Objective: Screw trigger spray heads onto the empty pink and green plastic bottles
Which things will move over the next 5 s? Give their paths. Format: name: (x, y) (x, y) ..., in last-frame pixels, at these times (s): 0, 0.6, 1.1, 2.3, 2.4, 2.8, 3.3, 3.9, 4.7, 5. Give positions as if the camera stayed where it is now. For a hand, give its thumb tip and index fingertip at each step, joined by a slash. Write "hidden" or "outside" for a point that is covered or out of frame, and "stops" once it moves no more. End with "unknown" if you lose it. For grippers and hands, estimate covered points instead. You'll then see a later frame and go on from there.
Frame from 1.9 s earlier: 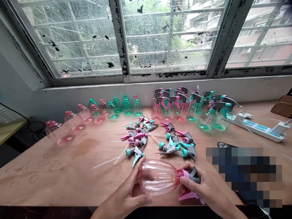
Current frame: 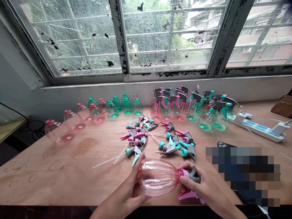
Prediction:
left hand: (149, 195)/(141, 154) (151, 197)/(143, 154) (150, 198)/(142, 154) (151, 200)/(142, 156) (151, 199)/(142, 155) (151, 202)/(143, 156) (152, 203)/(142, 154) (149, 199)/(141, 154) (150, 196)/(144, 155) (148, 196)/(142, 155)

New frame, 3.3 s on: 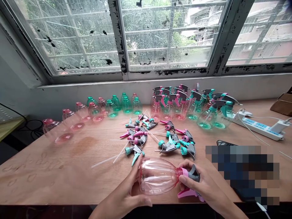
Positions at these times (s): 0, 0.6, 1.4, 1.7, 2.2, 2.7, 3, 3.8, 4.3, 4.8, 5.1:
left hand: (151, 202)/(141, 153) (149, 198)/(141, 153) (150, 195)/(143, 154) (147, 195)/(142, 154) (148, 195)/(142, 154) (149, 194)/(141, 153) (150, 200)/(141, 154) (149, 194)/(143, 155) (150, 198)/(141, 153) (149, 196)/(141, 152) (149, 196)/(142, 155)

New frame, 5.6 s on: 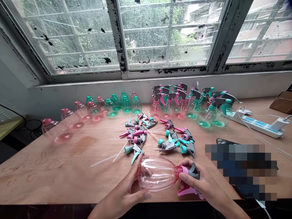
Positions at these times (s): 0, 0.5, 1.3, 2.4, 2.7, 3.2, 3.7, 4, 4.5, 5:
left hand: (148, 193)/(143, 154) (148, 194)/(139, 151) (148, 197)/(141, 154) (149, 196)/(141, 154) (151, 197)/(139, 151) (147, 190)/(139, 152) (150, 196)/(140, 152) (149, 199)/(140, 153) (149, 199)/(140, 153) (148, 195)/(140, 153)

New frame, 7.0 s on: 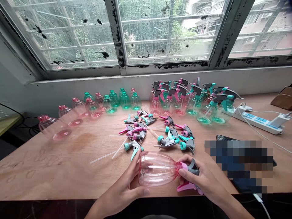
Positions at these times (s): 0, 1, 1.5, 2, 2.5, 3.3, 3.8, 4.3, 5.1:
left hand: (149, 190)/(140, 150) (148, 193)/(140, 150) (147, 190)/(140, 150) (149, 189)/(139, 148) (149, 186)/(137, 148) (146, 182)/(138, 148) (148, 186)/(137, 147) unknown

